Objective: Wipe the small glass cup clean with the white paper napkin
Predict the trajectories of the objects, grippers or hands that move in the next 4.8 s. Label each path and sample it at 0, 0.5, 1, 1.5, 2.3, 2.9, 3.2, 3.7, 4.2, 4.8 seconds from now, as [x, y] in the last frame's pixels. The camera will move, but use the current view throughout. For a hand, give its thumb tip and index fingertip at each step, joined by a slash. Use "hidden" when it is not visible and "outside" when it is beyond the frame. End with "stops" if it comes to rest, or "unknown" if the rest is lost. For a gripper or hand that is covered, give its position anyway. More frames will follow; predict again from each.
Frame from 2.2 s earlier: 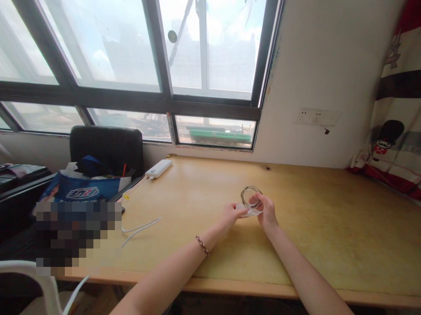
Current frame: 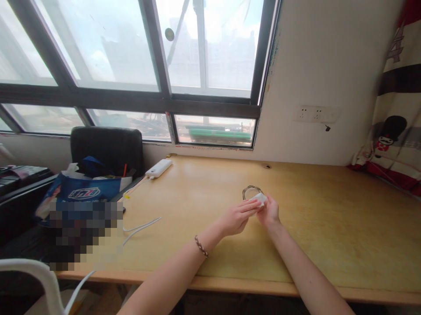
white paper napkin: [261, 199] [247, 189] [248, 190] [256, 198] [252, 194] [251, 195] [243, 193] [241, 209] [237, 205] [246, 194]
left hand: [249, 216]/[263, 209] [241, 206]/[252, 196] [242, 205]/[253, 197] [247, 213]/[259, 209] [245, 211]/[256, 203] [243, 212]/[255, 204] [237, 204]/[246, 194] [241, 200]/[247, 201] [238, 196]/[242, 194] [241, 202]/[247, 197]
right hand: [264, 193]/[259, 195] [263, 196]/[263, 194] [255, 197]/[254, 195] [263, 195]/[263, 194] [258, 196]/[256, 194] [268, 193]/[268, 195] [261, 194]/[261, 197] [247, 203]/[247, 207] [243, 203]/[254, 185] [242, 204]/[252, 187]

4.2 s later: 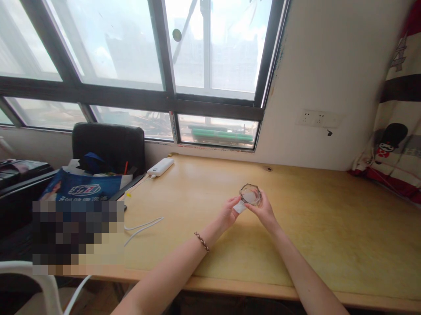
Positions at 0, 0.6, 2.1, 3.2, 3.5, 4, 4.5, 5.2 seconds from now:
white paper napkin: [240, 207] [249, 196] [243, 199] [243, 201] [242, 197] [244, 199] [240, 192] [242, 197]
left hand: [241, 197]/[245, 195] [245, 204]/[250, 199] [250, 210]/[252, 201] [248, 206]/[252, 206] [249, 207]/[246, 201] [251, 209]/[254, 208] [249, 207]/[249, 195] [249, 207]/[252, 200]
right hand: [246, 204]/[256, 188] [245, 206]/[255, 189] [246, 209]/[248, 193] [245, 209]/[249, 191] [245, 210]/[249, 191] [245, 209]/[250, 191] [248, 205]/[254, 189] [248, 204]/[257, 188]

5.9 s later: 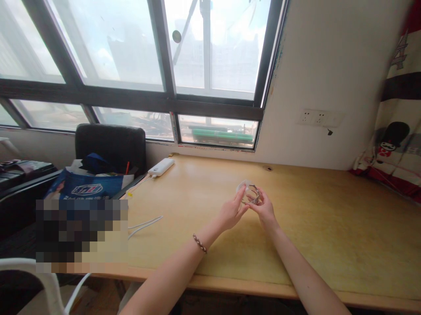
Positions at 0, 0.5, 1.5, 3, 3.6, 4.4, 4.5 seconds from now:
small glass cup: [252, 195] [253, 192] [246, 198] [250, 198] [248, 198] [244, 197] [242, 196]
white paper napkin: [241, 189] [248, 198] [250, 212] [241, 198] [241, 203] [236, 203] [234, 204]
left hand: [248, 207]/[247, 188] [253, 212]/[255, 195] [248, 210]/[256, 200] [239, 196]/[244, 192] [244, 200]/[243, 209] [238, 195]/[241, 198] [237, 195]/[239, 197]
right hand: [248, 203]/[256, 188] [252, 198]/[259, 187] [258, 200]/[248, 195] [251, 203]/[256, 191] [244, 208]/[256, 191] [250, 201]/[249, 193] [248, 203]/[249, 191]

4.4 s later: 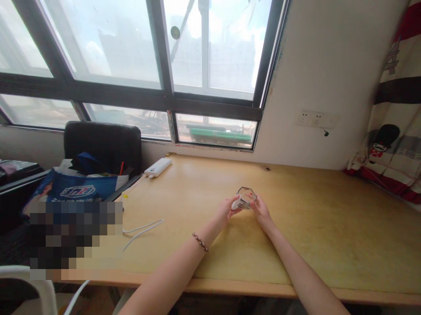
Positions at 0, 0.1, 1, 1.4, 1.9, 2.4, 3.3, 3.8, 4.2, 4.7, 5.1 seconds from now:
small glass cup: [246, 198] [244, 198] [275, 184] [295, 186] stops
left hand: [240, 196]/[242, 198] [238, 196]/[240, 198] [243, 206]/[245, 204] [244, 206]/[246, 205] [244, 205]/[247, 205] [241, 200]/[245, 201] [236, 196]/[239, 198] [229, 192]/[231, 192] [237, 199]/[241, 196] [233, 194]/[236, 191] [236, 195]/[239, 193]
right hand: [252, 202]/[250, 193] [249, 203]/[250, 192] [277, 192]/[277, 190] [298, 193]/[297, 191] [299, 194]/[297, 191] [254, 196]/[251, 193] [254, 199]/[252, 199] [248, 206]/[247, 207] [244, 209]/[244, 203] [247, 205]/[249, 200] [257, 199]/[256, 199]

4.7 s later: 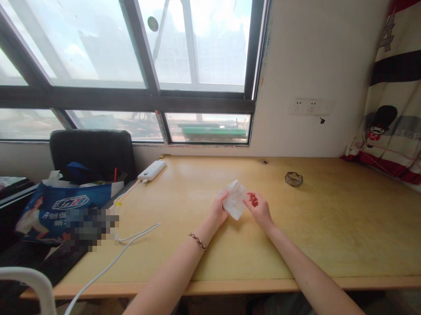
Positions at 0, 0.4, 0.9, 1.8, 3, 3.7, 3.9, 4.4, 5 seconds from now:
white paper napkin: [235, 199] [241, 200] [248, 207] [246, 197] [252, 198] [250, 212] [251, 213] [240, 193] [247, 201]
left hand: [230, 192]/[233, 188] [233, 193]/[236, 190] [243, 201]/[242, 194] [239, 199]/[239, 195] [239, 206]/[240, 207] [248, 206]/[250, 197] [249, 210]/[253, 210] [238, 201]/[243, 197] [241, 210]/[249, 209]
right hand: [244, 202]/[246, 196] [254, 195]/[253, 195] [259, 192]/[258, 192] [254, 195]/[252, 192] [262, 194]/[262, 190] [256, 199]/[255, 199] [257, 198]/[255, 197] [259, 193]/[253, 186] [252, 200]/[243, 194]

